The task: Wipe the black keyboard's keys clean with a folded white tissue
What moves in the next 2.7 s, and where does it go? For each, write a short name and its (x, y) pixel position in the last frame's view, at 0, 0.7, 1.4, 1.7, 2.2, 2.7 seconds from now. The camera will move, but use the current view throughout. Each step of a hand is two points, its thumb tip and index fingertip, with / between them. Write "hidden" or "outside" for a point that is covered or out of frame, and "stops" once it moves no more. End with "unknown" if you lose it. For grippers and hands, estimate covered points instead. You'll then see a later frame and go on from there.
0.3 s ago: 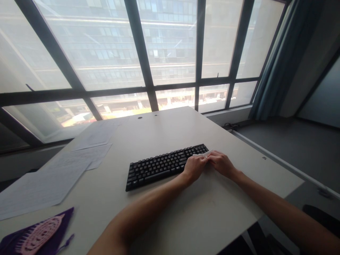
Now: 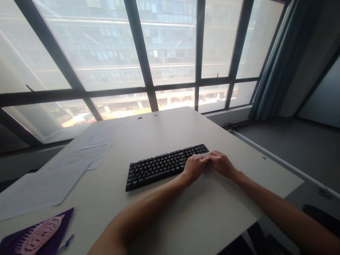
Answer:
folded white tissue: (202, 155) (200, 151) (197, 149) (197, 149) (199, 150) (201, 151)
left hand: (206, 161)/(208, 161) (206, 158)/(208, 156) (207, 161)/(205, 152) (207, 161)/(204, 150) (205, 160)/(206, 152) (205, 160)/(206, 153)
right hand: (209, 159)/(207, 163) (209, 156)/(205, 156) (204, 154)/(199, 148) (203, 154)/(198, 147) (204, 156)/(199, 150) (206, 159)/(200, 151)

